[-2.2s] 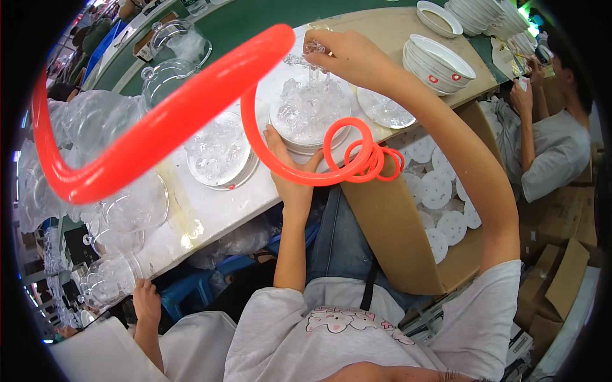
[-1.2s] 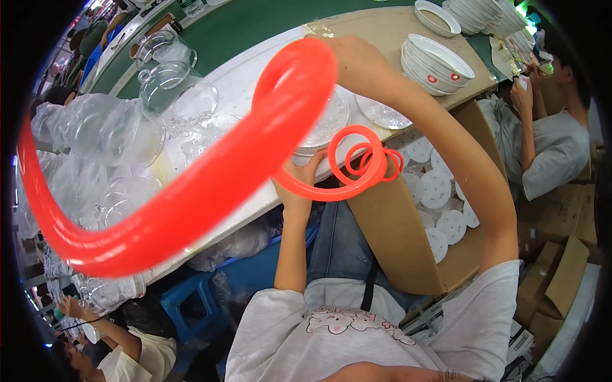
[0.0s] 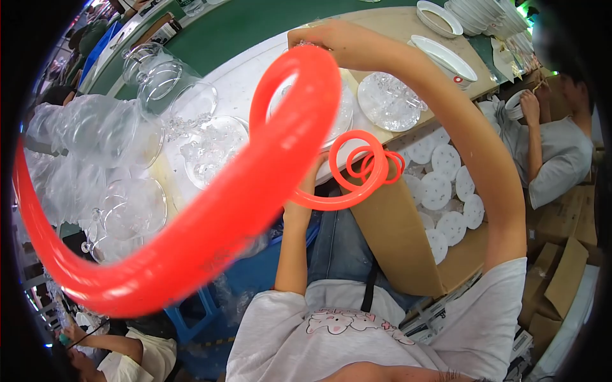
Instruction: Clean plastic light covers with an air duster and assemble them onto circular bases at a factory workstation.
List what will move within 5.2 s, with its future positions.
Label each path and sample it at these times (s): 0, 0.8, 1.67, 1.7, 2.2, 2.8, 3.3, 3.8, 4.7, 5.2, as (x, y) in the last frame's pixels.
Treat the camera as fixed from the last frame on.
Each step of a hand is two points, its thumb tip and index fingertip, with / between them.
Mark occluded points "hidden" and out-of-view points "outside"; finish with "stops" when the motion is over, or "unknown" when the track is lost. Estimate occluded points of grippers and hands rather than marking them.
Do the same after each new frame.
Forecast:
clear ornament on round white base: (320, 107) (335, 116) (330, 103) (332, 103) (333, 104) (340, 104) (309, 116) (319, 118) (328, 102) (327, 106)
left hand: (330, 162)/(284, 129) (330, 158)/(281, 127) (326, 151)/(271, 129) (326, 151)/(271, 129) (335, 150)/(281, 134) (330, 152)/(277, 129) (330, 153)/(275, 130) (335, 153)/(281, 128) (328, 151)/(275, 129) (325, 155)/(281, 129)
right hand: (303, 63)/(301, 52) (304, 64)/(301, 56) (299, 67)/(299, 62) (298, 68)/(298, 63) (301, 66)/(303, 61) (312, 60)/(311, 56) (302, 61)/(300, 56) (306, 66)/(304, 59) (301, 73)/(299, 65) (301, 71)/(297, 62)

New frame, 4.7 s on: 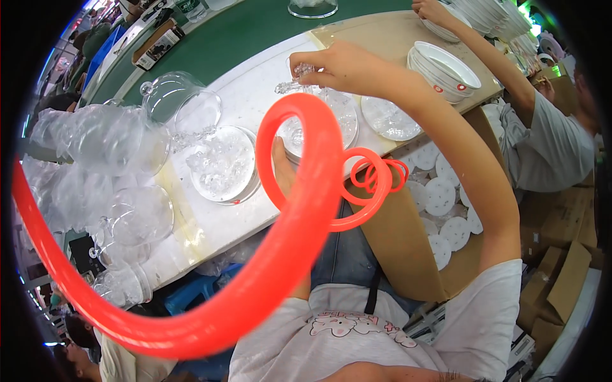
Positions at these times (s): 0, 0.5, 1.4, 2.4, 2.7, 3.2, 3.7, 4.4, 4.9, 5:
clear ornament on round white base: (330, 113) (329, 116) (318, 123) (319, 123) (320, 122) (321, 121) (322, 119) (325, 128) (318, 123) (320, 123)
right hand: (303, 84)/(300, 76) (303, 82)/(299, 73) (298, 84)/(295, 76) (306, 82)/(299, 73) (305, 81)/(302, 75) (302, 80)/(298, 74) (310, 75)/(305, 68) (313, 77)/(314, 70) stops

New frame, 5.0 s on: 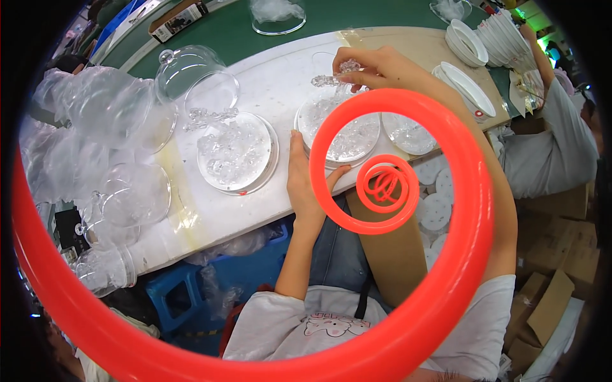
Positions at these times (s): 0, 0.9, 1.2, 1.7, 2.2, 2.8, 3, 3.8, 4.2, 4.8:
clear ornament on round white base: (341, 124) (339, 128) (320, 126) (358, 104) (342, 123) (351, 123) stops
left hand: (347, 167)/(298, 135) (345, 166)/(295, 135) (336, 169)/(296, 139) (345, 164)/(308, 130) (338, 164)/(292, 132) (335, 165)/(292, 136) (333, 165)/(291, 135) (331, 168)/(282, 120) (319, 168)/(303, 139) (312, 170)/(308, 154)
right hand: (344, 78)/(343, 72) (346, 81)/(345, 75) (338, 78)/(337, 73) (350, 79)/(345, 70) (360, 96)/(374, 64) (375, 157)/(373, 141) (372, 154)/(370, 139) (373, 135)/(365, 114) (377, 141)/(370, 121) (362, 155)/(381, 127)

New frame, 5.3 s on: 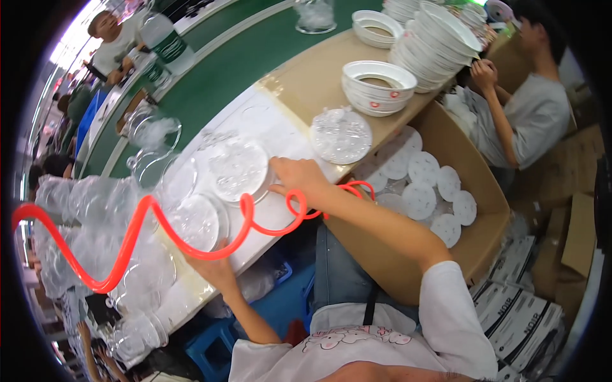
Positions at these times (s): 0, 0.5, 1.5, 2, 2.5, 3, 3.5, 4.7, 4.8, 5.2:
clear ornament on white disc: (340, 135) (340, 135) (340, 135) (338, 137) (397, 153) (347, 123) (313, 127) (314, 125) (310, 130) (309, 132)
white ring base with red sticker: (379, 81) (378, 81) (333, 127) (295, 134) (309, 140) (311, 144) (313, 153) stops
left hand: (223, 241)/(180, 242) (255, 231)/(234, 224) (342, 184)/(327, 151) (300, 177)/(280, 150) (307, 177)/(313, 152) (315, 186)/(298, 150) (336, 170)/(270, 139) (308, 174)/(267, 155) (315, 177)/(269, 156) (320, 176)/(282, 156)
right hand: (272, 186)/(277, 170) (393, 97)/(392, 89) (369, 155)/(358, 126) (340, 145)/(342, 118) (419, 145)/(416, 137) (365, 105)/(363, 99) (315, 113)/(325, 105) (317, 87)/(317, 80) (312, 92)/(314, 85) (315, 97)/(315, 89)

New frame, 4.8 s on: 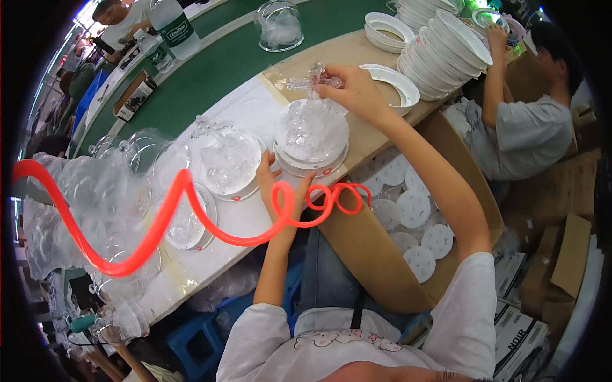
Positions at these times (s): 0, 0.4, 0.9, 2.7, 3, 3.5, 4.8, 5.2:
left hand: (312, 176)/(267, 150) (317, 175)/(280, 151) (316, 174)/(280, 150) (314, 171)/(276, 149) (312, 173)/(277, 150) (314, 173)/(281, 148) stops
right hand: (319, 88)/(321, 81) (320, 93)/(322, 84) (317, 97)/(321, 89) (306, 97)/(305, 84) (307, 99)/(307, 87) (306, 101)/(300, 89) (305, 100)/(306, 89) (305, 100)/(306, 90)

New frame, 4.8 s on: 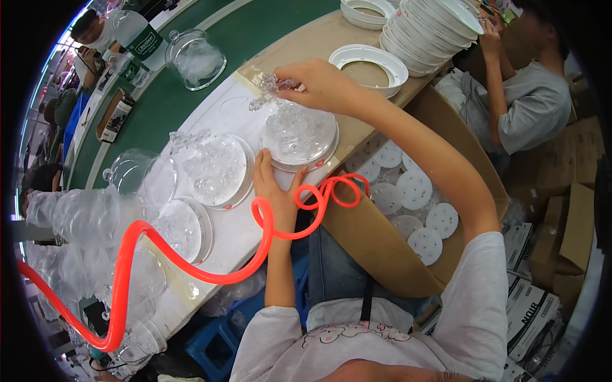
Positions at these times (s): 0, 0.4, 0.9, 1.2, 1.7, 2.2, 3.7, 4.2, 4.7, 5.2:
clear ornament on white disc: (297, 130) (297, 131) (297, 131) (297, 130) (297, 131) (300, 129) (276, 112) stops
white ring base with red sticker: (300, 140) (299, 140) (300, 140) (299, 141) (299, 140) (303, 139) (280, 126) (274, 129) stops
clear ornament on round white base: (182, 231) (182, 231) (182, 231) (182, 231) (182, 231) (182, 231) (187, 247) (187, 245) (187, 253) (184, 254)
left hand: (302, 169)/(268, 151) (302, 170)/(267, 152) (304, 169)/(267, 151) (300, 168)/(267, 150) (303, 169)/(267, 151) (304, 167)/(272, 149) (223, 246)/(171, 265) (220, 246)/(171, 263) (223, 256)/(171, 272) (212, 262)/(172, 271)
right hand: (281, 94)/(281, 82) (281, 94)/(281, 83) (280, 92)/(282, 81) (277, 93)/(278, 86) (282, 97)/(279, 84) (290, 95)/(290, 85) (292, 137)/(301, 88) (288, 177)/(281, 156) (259, 188)/(242, 159) (276, 167)/(264, 158)

